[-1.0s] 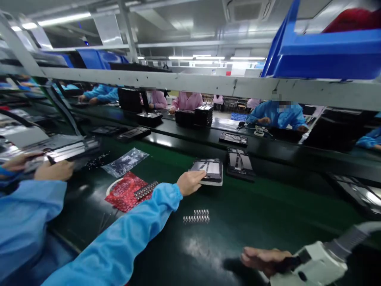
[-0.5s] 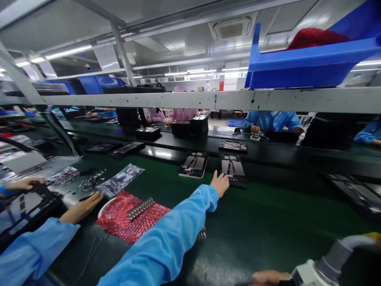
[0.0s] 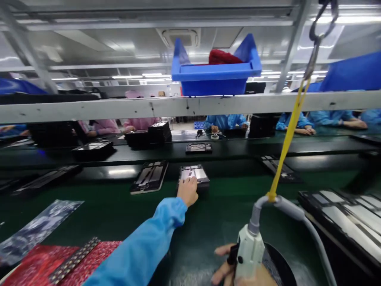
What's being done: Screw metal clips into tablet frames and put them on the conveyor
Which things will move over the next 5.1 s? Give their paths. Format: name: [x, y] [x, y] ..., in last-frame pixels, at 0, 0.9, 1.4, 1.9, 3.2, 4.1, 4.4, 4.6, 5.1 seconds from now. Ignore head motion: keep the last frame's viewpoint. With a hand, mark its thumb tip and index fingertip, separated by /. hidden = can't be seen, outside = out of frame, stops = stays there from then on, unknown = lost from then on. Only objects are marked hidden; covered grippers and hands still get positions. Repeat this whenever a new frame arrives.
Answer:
black tablet frame with silver panels: [194, 176] [211, 275] [218, 281] [216, 285] stops
white electric screwdriver: [249, 253] [304, 250] [296, 244] [258, 236] [200, 223] [315, 265] [298, 257] [295, 257] [266, 234]
left hand: [195, 191]/[198, 182] outside outside [189, 257]/[188, 262] [190, 243]/[188, 245] [162, 257]/[156, 254] [159, 255]/[156, 253] [159, 261]/[158, 262] [173, 277]/[176, 279]
right hand: outside/[216, 253] [269, 239]/[274, 229] [263, 236]/[268, 230] [220, 238]/[226, 219] [176, 235]/[183, 227] [267, 252]/[275, 245] [261, 249]/[266, 250] [258, 248]/[264, 247] [222, 233]/[228, 217]

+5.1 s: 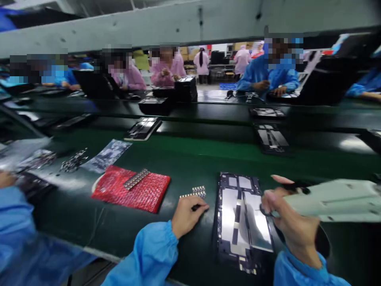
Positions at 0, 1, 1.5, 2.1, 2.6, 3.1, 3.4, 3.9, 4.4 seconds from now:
black tablet frame with silver panels: [244, 222] [244, 222] [232, 191] [217, 129] stops
white electric screwdriver: [333, 201] [238, 167] [299, 175] outside [372, 206] [367, 204] [368, 211] [359, 204] [345, 199]
round black screw dish: [310, 237] [310, 237] [310, 237] [310, 237] [291, 239] [289, 214] [285, 217] [282, 194] [279, 186]
left hand: [206, 206]/[208, 208] [204, 206]/[214, 206] [241, 226]/[237, 212] [244, 184]/[237, 161] [309, 267]/[306, 216] [299, 242]/[300, 194] [296, 239]/[296, 191] [289, 215]/[286, 176] [293, 188]/[273, 164]
right hand: [265, 188]/[272, 176] [212, 174]/[217, 169] [253, 171]/[263, 162] [347, 196]/[350, 192] [337, 194]/[346, 203] [332, 191]/[337, 193] [325, 194]/[336, 203] [329, 194]/[334, 192] [320, 192]/[324, 198]

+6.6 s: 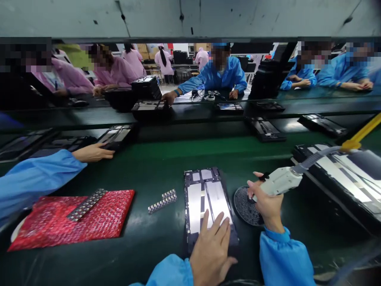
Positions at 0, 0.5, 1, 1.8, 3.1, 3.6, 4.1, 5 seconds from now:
white electric screwdriver: [280, 182] [274, 183] [247, 178] [203, 172] [199, 177] [240, 179] [285, 181] [270, 180]
notched strip of metal clips: [163, 201] [163, 201] [163, 201] [163, 201] [163, 201] [163, 201] [168, 195] [168, 197]
left hand: [240, 262]/[234, 227] [227, 247]/[237, 243] [185, 213]/[186, 213] [193, 198]/[191, 197] [173, 256]/[172, 239] [124, 239]/[128, 228] [168, 197]/[166, 192] [168, 197]/[168, 198]

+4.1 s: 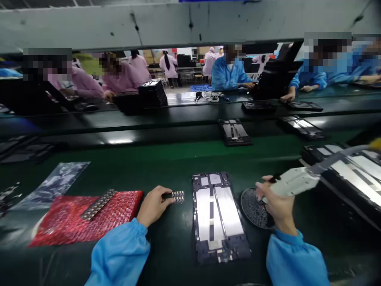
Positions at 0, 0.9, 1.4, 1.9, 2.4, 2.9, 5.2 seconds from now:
white electric screwdriver: [293, 183] [277, 182] [210, 167] [204, 167] [205, 166] [202, 171] [207, 177]
notched strip of metal clips: [173, 196] [173, 198] [144, 208] stops
left hand: [173, 198]/[171, 194] [173, 198]/[174, 199] [182, 208]/[186, 204] [181, 204]/[184, 201] [175, 201]/[177, 202] [164, 194]/[167, 193] [175, 202]/[175, 184]
right hand: [256, 181]/[264, 179] [248, 182]/[254, 186] [185, 179]/[191, 171] [182, 179]/[187, 170] [182, 179]/[187, 170] [179, 182]/[186, 177] [183, 189]/[188, 185]

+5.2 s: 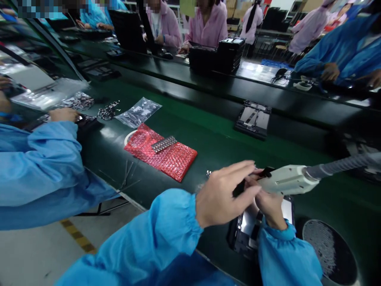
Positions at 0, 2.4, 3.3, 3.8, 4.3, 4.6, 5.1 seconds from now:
black tablet frame with silver panels: [253, 119] hidden [256, 218] [269, 229] stops
white electric screwdriver: [287, 180] [361, 222] outside outside outside outside [324, 196]
right hand: [248, 175]/[250, 174] [328, 213]/[328, 208] [348, 225]/[362, 224] [359, 229]/[367, 243] unknown

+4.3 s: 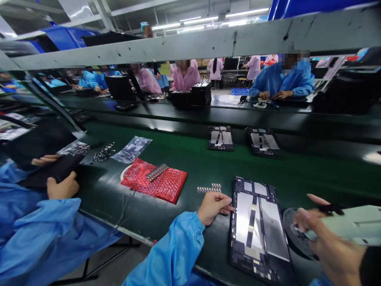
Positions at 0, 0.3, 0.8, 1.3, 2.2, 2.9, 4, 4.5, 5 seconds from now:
white electric screwdriver: [343, 214] [322, 206] [275, 183] [271, 180] [263, 186] [379, 228] [341, 214] [326, 193] [264, 173]
notched strip of metal clips: [210, 188] [210, 188] [210, 188] [210, 188] [215, 190] [212, 194] [214, 194] stops
left hand: [235, 200]/[231, 203] [238, 201]/[237, 202] [239, 197]/[239, 199] [239, 199]/[238, 200] [222, 188]/[222, 189] [218, 191]/[215, 188] [223, 198]/[223, 202] [230, 213]/[232, 217] [234, 213]/[236, 214]

